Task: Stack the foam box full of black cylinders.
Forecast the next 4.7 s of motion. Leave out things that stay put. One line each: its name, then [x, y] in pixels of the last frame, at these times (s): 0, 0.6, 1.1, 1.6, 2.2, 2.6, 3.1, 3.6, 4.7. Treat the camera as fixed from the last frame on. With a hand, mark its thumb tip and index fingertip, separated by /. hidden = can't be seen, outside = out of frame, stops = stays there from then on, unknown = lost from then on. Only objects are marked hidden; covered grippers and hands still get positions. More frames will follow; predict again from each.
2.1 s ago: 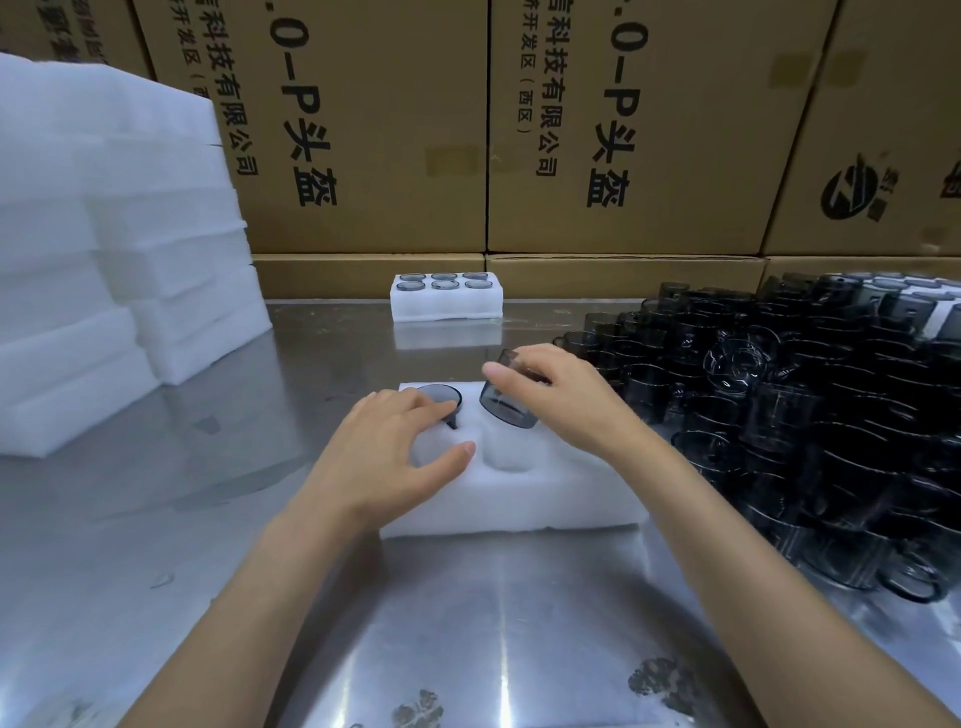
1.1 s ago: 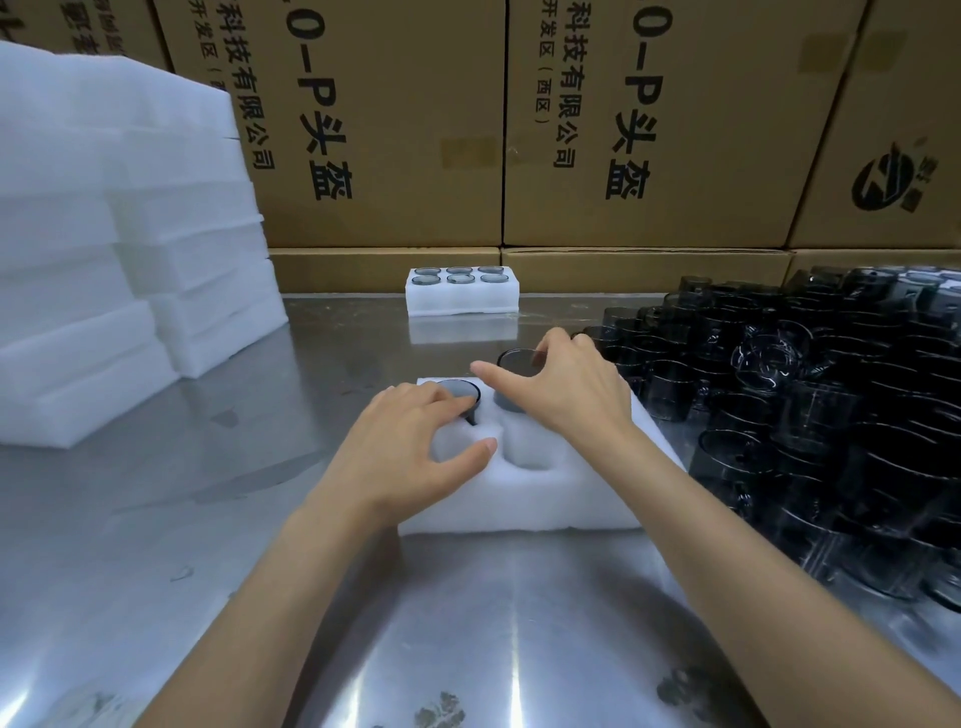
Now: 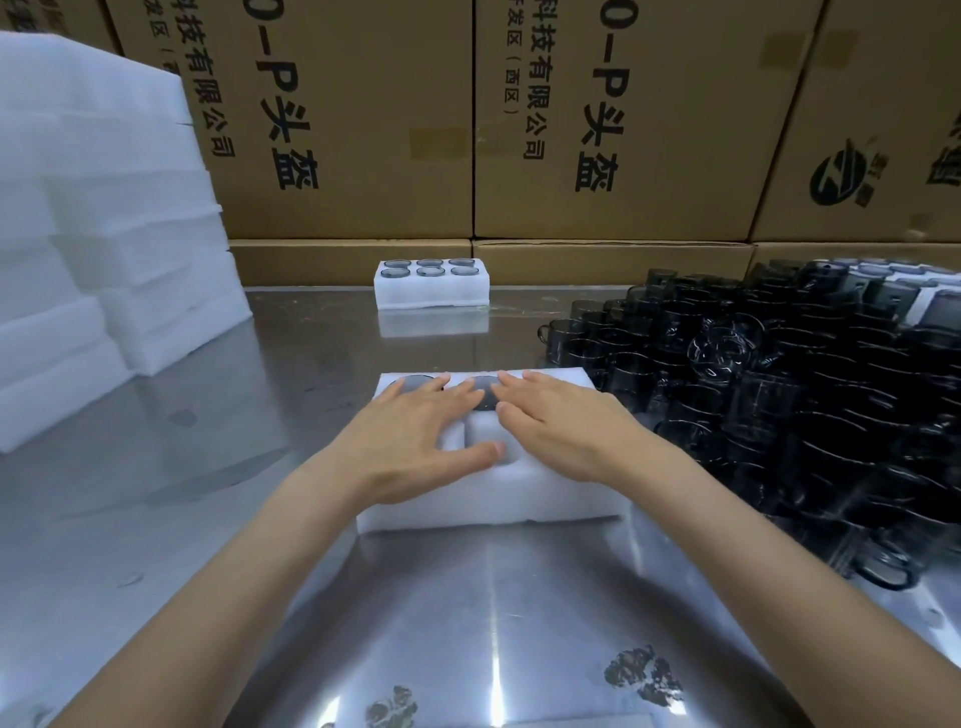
smoky black glass mug: hidden hidden hidden [563, 353] [551, 378] [557, 380] [553, 393] stops
left hand: [500, 446]/[492, 385] [472, 430]/[480, 413] [470, 430]/[479, 411] [473, 431]/[481, 409] [472, 430]/[482, 411] [498, 413]/[502, 359] [553, 429]/[550, 375] [552, 422]/[547, 402] [484, 407]/[448, 334]
right hand: [504, 398]/[483, 382] [642, 399]/[647, 383] [662, 408]/[649, 399] [555, 347]/[562, 302] [523, 376]/[519, 333] [580, 340]/[552, 315] [555, 385]/[539, 365] [663, 367]/[659, 346] [441, 405]/[454, 295]

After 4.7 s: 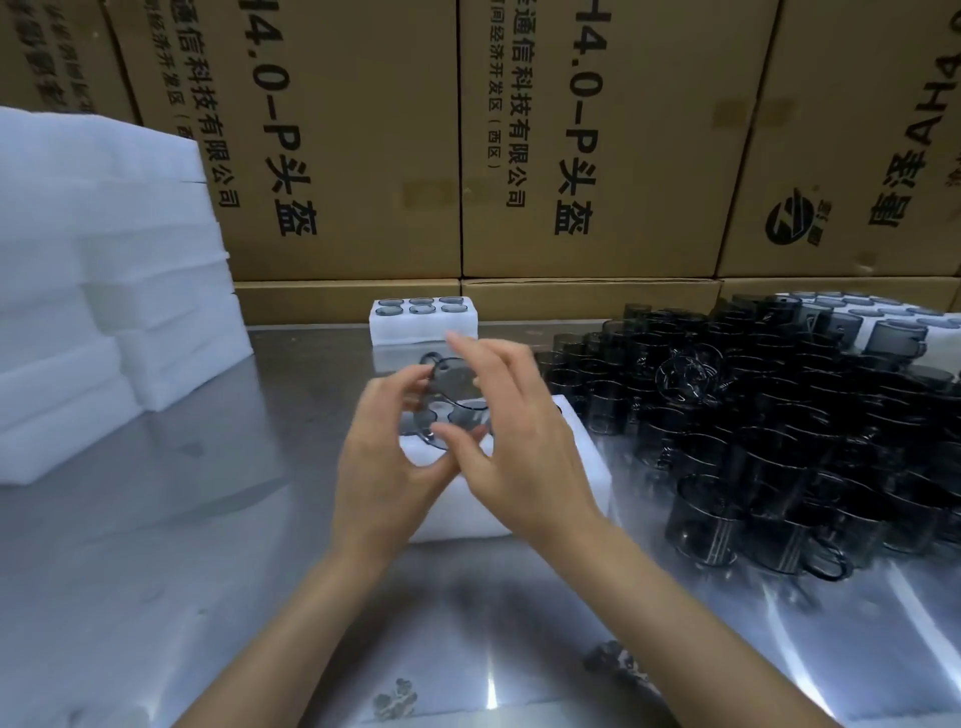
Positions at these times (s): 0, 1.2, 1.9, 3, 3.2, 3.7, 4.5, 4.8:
smoky black glass mug: [452, 396] [399, 448] [400, 471] [411, 466] stops
smoky black glass mug: hidden hidden hidden [674, 441] [533, 442] [484, 443] [475, 449] [475, 459]
left hand: [473, 427]/[441, 366] [412, 489]/[391, 408] [415, 541]/[405, 450] [415, 528]/[427, 469] [449, 512]/[440, 455] [479, 472]/[461, 464] [475, 476]/[448, 417] [462, 492]/[463, 452]
right hand: [435, 426]/[446, 332] [372, 467]/[404, 419] [399, 478]/[397, 446] [712, 459]/[674, 375] [552, 464]/[488, 389] [472, 435]/[483, 439] [480, 451]/[467, 399] [488, 464]/[473, 413]

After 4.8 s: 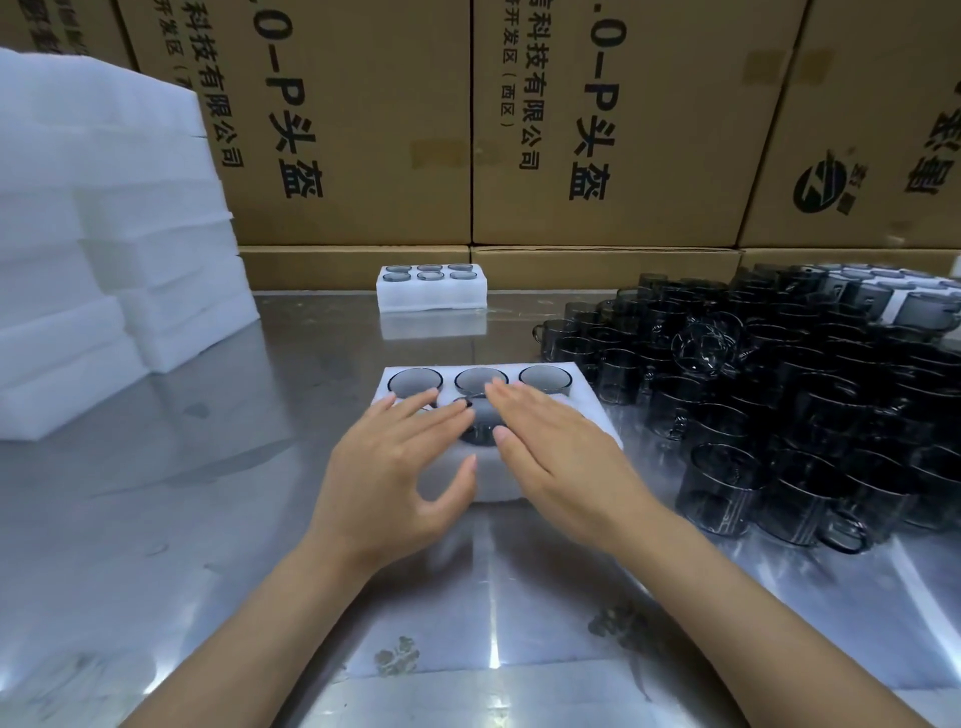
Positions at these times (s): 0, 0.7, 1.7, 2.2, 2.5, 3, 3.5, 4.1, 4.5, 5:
white foam box with six holes: [490, 434] [490, 434] [490, 434] [490, 434] [490, 434] [490, 434] [490, 434] [487, 432] [447, 373] [442, 316]
smoky black glass mug: [414, 381] [414, 381] [414, 381] [414, 381] [414, 381] [414, 381] [414, 381] [414, 382] [377, 332] [383, 287]
smoky black glass mug: [480, 380] [480, 380] [480, 380] [480, 380] [480, 380] [480, 380] [480, 380] [482, 379] [437, 324] [427, 278]
smoky black glass mug: [545, 378] [545, 378] [545, 378] [545, 378] [545, 378] [545, 378] [545, 378] [546, 377] [500, 323] [476, 280]
smoky black glass mug: [416, 426] [416, 426] [416, 426] [416, 426] [416, 426] [416, 426] [416, 426] [408, 424] [366, 370] [389, 307]
smoky black glass mug: [482, 422] [487, 423] [487, 423] [487, 423] [487, 423] [487, 423] [487, 423] [485, 424] [443, 367] [444, 304]
smoky black glass mug: [718, 489] [718, 489] [650, 434] [548, 403] [554, 411] [560, 421] [553, 418] [561, 421] [513, 360] [495, 302]
left hand: [468, 455]/[469, 416] [457, 444]/[469, 413] [453, 436]/[466, 430] [452, 438]/[464, 434] [452, 438]/[464, 434] [454, 436]/[463, 418] [561, 471]/[555, 441] [408, 412]/[381, 400] [380, 388]/[388, 360] [387, 327]/[370, 321]
right hand: [495, 428]/[481, 376] [612, 425]/[602, 388] [639, 412]/[645, 392] [544, 400]/[536, 377] [541, 408]/[533, 374] [571, 382]/[568, 336] [560, 424]/[538, 391] [580, 411]/[564, 435] [509, 369]/[520, 364] [471, 316]/[475, 324]

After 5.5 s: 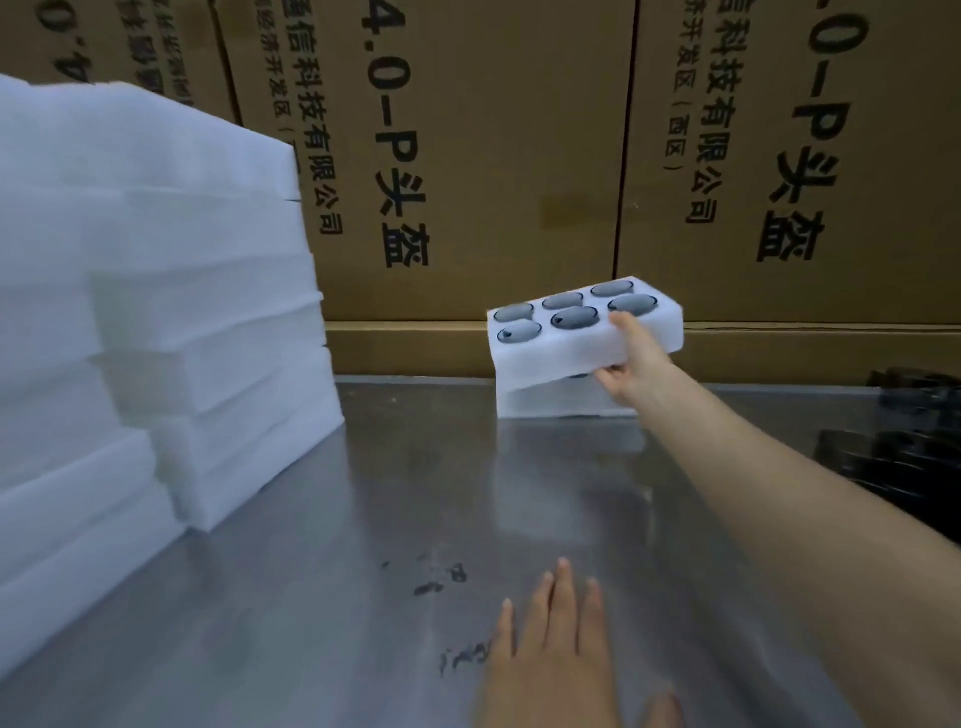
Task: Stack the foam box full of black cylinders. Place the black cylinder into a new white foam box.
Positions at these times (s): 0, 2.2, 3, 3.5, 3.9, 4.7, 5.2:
smoky black glass mug: [562, 300] [572, 317] stops
smoky black glass mug: [611, 288] [616, 317] stops
smoky black glass mug: [632, 305] [623, 327] stops
left hand: outside/[619, 676] outside/[598, 656] outside outside outside unknown
right hand: [599, 308]/[606, 326] [575, 412]/[575, 402] outside outside outside outside outside

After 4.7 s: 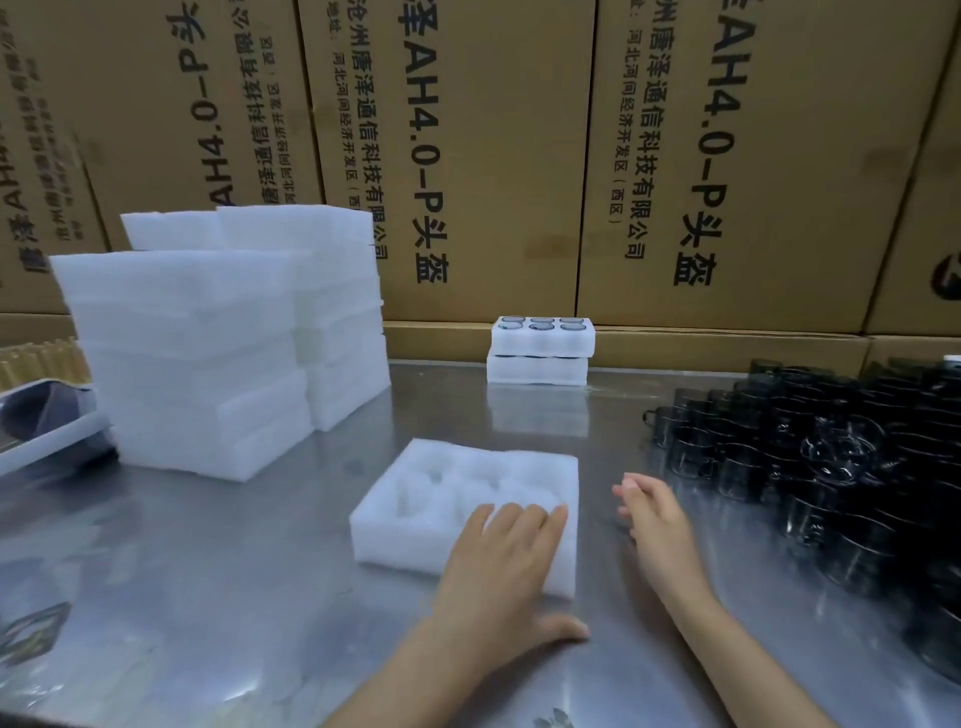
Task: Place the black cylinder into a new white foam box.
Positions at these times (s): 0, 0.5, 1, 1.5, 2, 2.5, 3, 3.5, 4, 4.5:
white foam box with six holes: [468, 510] [533, 515] [622, 528] [656, 537] stops
smoky black glass mug: [841, 449] [841, 449] [841, 449] [840, 449] [839, 449] [620, 432] [593, 460] [590, 469] [595, 473] [599, 477]
left hand: [593, 632]/[559, 514] [443, 464]/[468, 487] [528, 473]/[543, 489] [504, 467]/[520, 458] [516, 472]/[535, 464] [542, 470]/[551, 458] [558, 473]/[569, 445] [550, 453]/[552, 422] [557, 492]/[584, 459] [559, 508]/[590, 462]
right hand: [622, 483]/[615, 477] [618, 479]/[620, 464] [714, 479]/[683, 491] [791, 444]/[802, 401] [796, 440]/[842, 415] [631, 411]/[632, 407] [576, 443]/[588, 422] [618, 422]/[610, 412] [619, 479]/[590, 455] [679, 440]/[669, 434]

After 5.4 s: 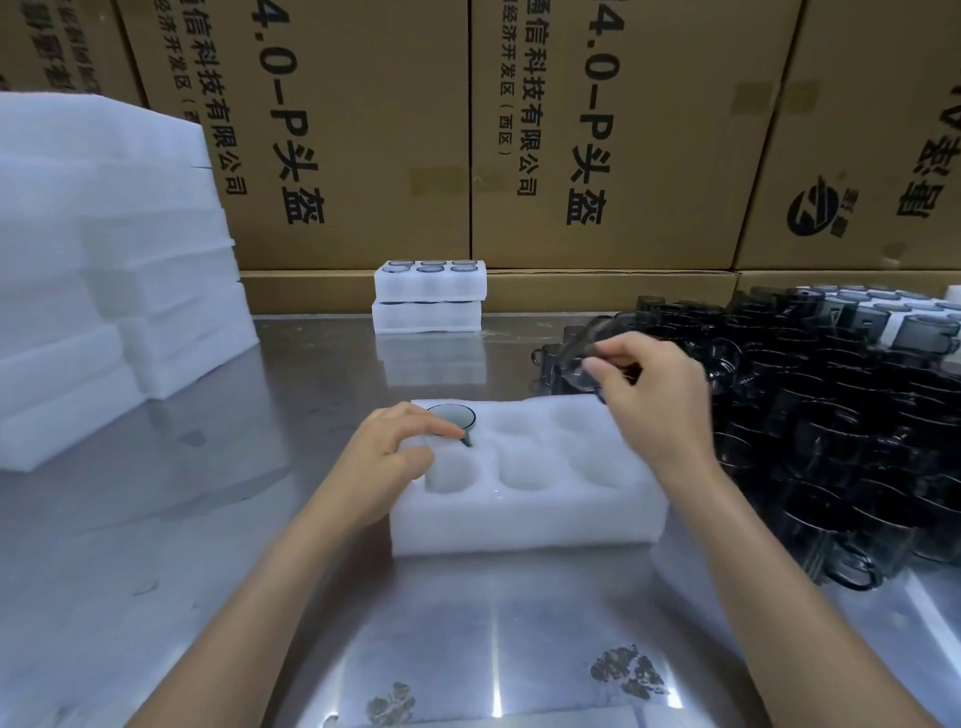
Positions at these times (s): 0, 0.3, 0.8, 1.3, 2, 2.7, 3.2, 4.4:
smoky black glass mug: [595, 354] [519, 397] [511, 415] [514, 418] [540, 414] stops
smoky black glass mug: hidden hidden hidden hidden hidden [673, 416] [618, 408] [587, 406]
left hand: [414, 463]/[469, 436] [414, 462]/[470, 436] [420, 458]/[473, 435] [504, 450]/[514, 398] [504, 421]/[517, 397] [533, 445]/[529, 456] [662, 459]/[624, 373] [538, 375]/[544, 344]
right hand: [593, 356]/[590, 350] [517, 397]/[509, 391] [518, 395]/[499, 380] [530, 424]/[510, 384] [609, 384]/[606, 379] [683, 393]/[677, 370] [609, 343]/[604, 347] [560, 413]/[598, 377]

